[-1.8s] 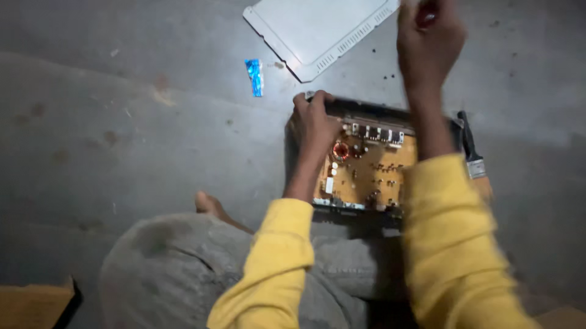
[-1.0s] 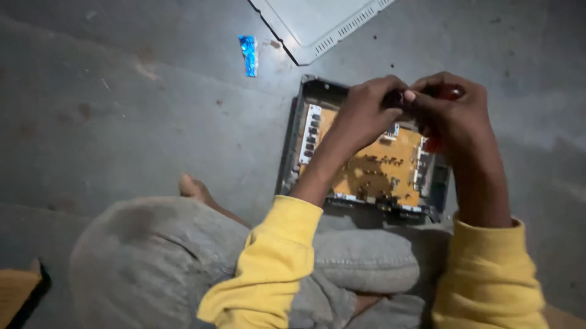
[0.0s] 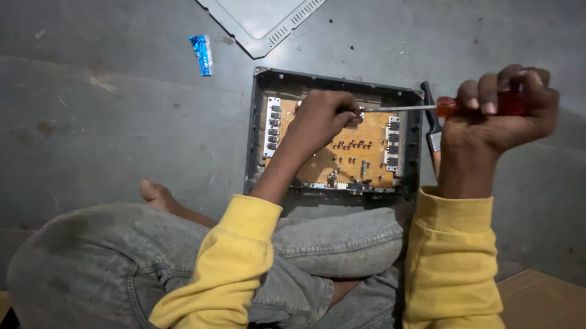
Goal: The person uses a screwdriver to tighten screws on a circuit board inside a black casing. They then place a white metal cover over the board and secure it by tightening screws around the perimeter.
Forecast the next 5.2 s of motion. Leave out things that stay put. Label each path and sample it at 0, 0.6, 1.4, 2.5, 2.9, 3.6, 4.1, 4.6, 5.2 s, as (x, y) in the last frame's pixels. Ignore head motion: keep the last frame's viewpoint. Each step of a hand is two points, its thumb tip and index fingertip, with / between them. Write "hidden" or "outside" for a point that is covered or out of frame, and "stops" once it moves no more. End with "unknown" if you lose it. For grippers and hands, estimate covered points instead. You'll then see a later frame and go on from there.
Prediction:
red-handled screwdriver: (453, 107) (434, 109) (443, 108) (439, 104) (436, 99) (387, 96) (340, 125) (328, 131) (324, 134)
left hand: (355, 114)/(356, 110) (355, 125)/(353, 120) (351, 113)/(351, 111) (350, 115)/(349, 108) (348, 109)/(349, 101) (323, 133)/(322, 124) (308, 141)/(306, 139) (306, 131)/(310, 131) (311, 127)/(315, 128)
right hand: (530, 78)/(516, 93) (507, 74)/(495, 96) (524, 81)/(501, 97) (516, 72)/(504, 83) (514, 66)/(504, 78) (424, 58)/(441, 40) (353, 106)/(367, 95) (336, 119)/(351, 108) (329, 123)/(345, 117)

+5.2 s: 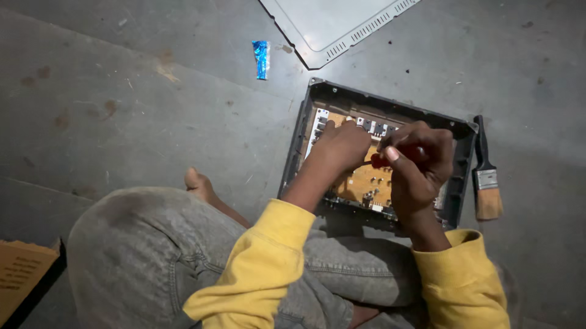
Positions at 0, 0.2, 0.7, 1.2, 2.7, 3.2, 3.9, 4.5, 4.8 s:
red-handled screwdriver: (385, 159) (381, 158) (381, 159) (380, 165) (372, 169) (374, 172) (371, 172) (376, 171) (377, 170)
left hand: (360, 147)/(363, 148) (359, 150)/(361, 150) (364, 139)/(373, 134) (365, 137)/(369, 130) (362, 136)/(361, 133) (364, 144)/(361, 139) (354, 139)/(353, 133) (354, 139)/(351, 131) (355, 129)/(348, 122)
right hand: (391, 149)/(411, 147) (389, 149)/(409, 144) (375, 162)/(407, 117) (388, 164)/(403, 129) (377, 163)/(403, 135) (365, 166)/(400, 132) (370, 166)/(399, 144) (368, 169)/(405, 140) (374, 167)/(404, 144)

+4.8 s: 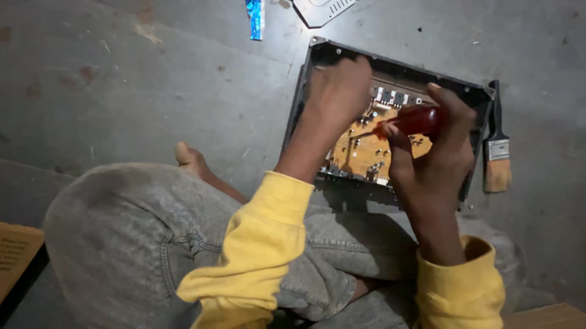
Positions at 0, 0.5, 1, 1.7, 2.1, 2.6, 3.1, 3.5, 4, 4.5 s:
red-handled screwdriver: (394, 127) (386, 120) (393, 115) (433, 81) (464, 106) (584, 126) (568, 197) (562, 195) (550, 180) (556, 185)
white metal cover: (320, 9) (320, 9) (320, 9) outside outside outside (584, 229) (486, 228) (458, 202) (453, 196)
left hand: (365, 87)/(357, 78) (371, 74)/(358, 71) (373, 66)/(364, 70) outside outside outside (326, 6)/outside (330, 83)/(338, 45) (326, 81)/(328, 51) (322, 79)/(326, 49)
right hand: (390, 124)/(430, 94) (378, 125)/(413, 79) (382, 116)/(430, 87) (426, 91)/(502, 61) (519, 91)/(532, 77) outside (562, 165)/(576, 147) (525, 189)/(566, 173) (521, 173)/(546, 168) (527, 176)/(551, 171)

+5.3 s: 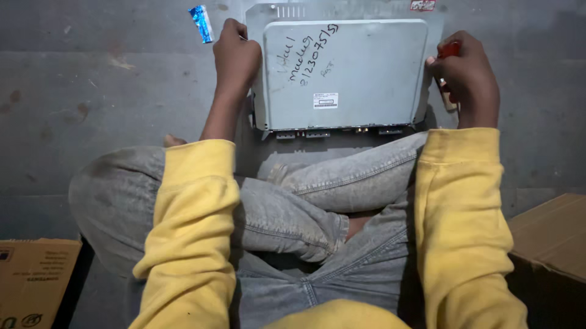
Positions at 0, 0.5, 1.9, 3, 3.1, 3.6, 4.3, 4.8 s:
red-handled screwdriver: (448, 54) (445, 58) (428, 76) (417, 50) (430, 45) (462, 54) (507, 48) (510, 46)
white metal cover: (342, 67) (346, 67) (323, 85) (343, 73) stops
left hand: (244, 47)/(245, 35) (275, 55)/(262, 40) (342, 61)/(338, 49) outside outside (343, 2)/outside (376, 19)/(378, 19) (423, 34)/(425, 42)
right hand: (427, 61)/(443, 51) (424, 70)/(440, 54) (406, 60)/(414, 68) (435, 5)/(439, 4) (460, 1)/(464, 4) (518, 13)/(509, 21) outside/(560, 34) outside/(561, 36)

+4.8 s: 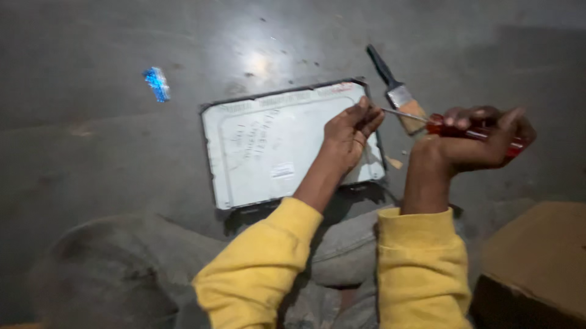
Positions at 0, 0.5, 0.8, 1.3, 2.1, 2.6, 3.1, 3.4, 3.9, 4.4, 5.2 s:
red-handled screwdriver: (449, 127) (440, 93) (399, 75) (389, 76) (361, 54) (348, 39) (344, 32) (345, 35) (355, 37) (346, 42) (340, 40)
small dark screw: (377, 108) (374, 98) (348, 91) (343, 88) (330, 88) (321, 86) stops
left hand: (362, 100)/(367, 105) (358, 105)/(365, 100) (354, 106)/(350, 90) (352, 107)/(349, 85) (361, 115)/(369, 92) (315, 101)/(319, 77) (331, 102)/(327, 84) stops
right hand: (527, 116)/(499, 120) (511, 70)/(472, 84) (438, 40)/(436, 49) (417, 49)/(419, 53) (372, 17)/(376, 20) (355, 22)/(361, 12) (344, 21)/outside (351, 36)/outside (348, 38)/outside (342, 37)/outside (336, 39)/outside

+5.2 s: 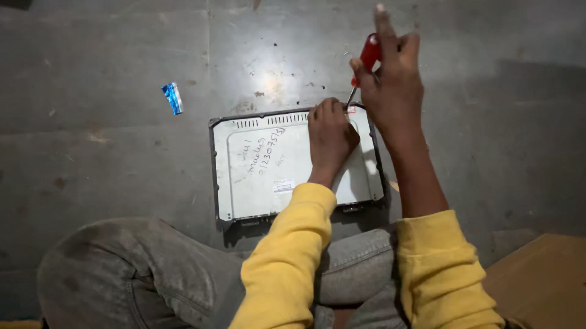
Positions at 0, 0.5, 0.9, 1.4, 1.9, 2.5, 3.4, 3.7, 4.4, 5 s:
red-handled screwdriver: (363, 69) (368, 72) (371, 76) (359, 61) (382, 61) (407, 62) (409, 141) (395, 139) (263, 125) (217, 111)
small dark screw: hidden hidden hidden hidden hidden hidden hidden (329, 128) (248, 124) (228, 123)
left hand: (346, 127)/(344, 109) (346, 123)/(343, 107) (347, 122)/(346, 108) (350, 97)/(351, 89) (351, 101)/(355, 80) (357, 105)/(363, 92) (316, 99)/(320, 96) (315, 119)/(321, 123) (238, 121)/(246, 124) (232, 131)/(234, 115)
right hand: (359, 67)/(379, 12) (359, 65)/(380, 24) (370, 69)/(382, 21) (343, 65)/(364, 23) (363, 5)/(358, 28) (395, 37)/(383, 63) (481, 130)/(464, 151) (458, 122)/(441, 144) (290, 100)/(295, 115) (224, 77)/(228, 94)

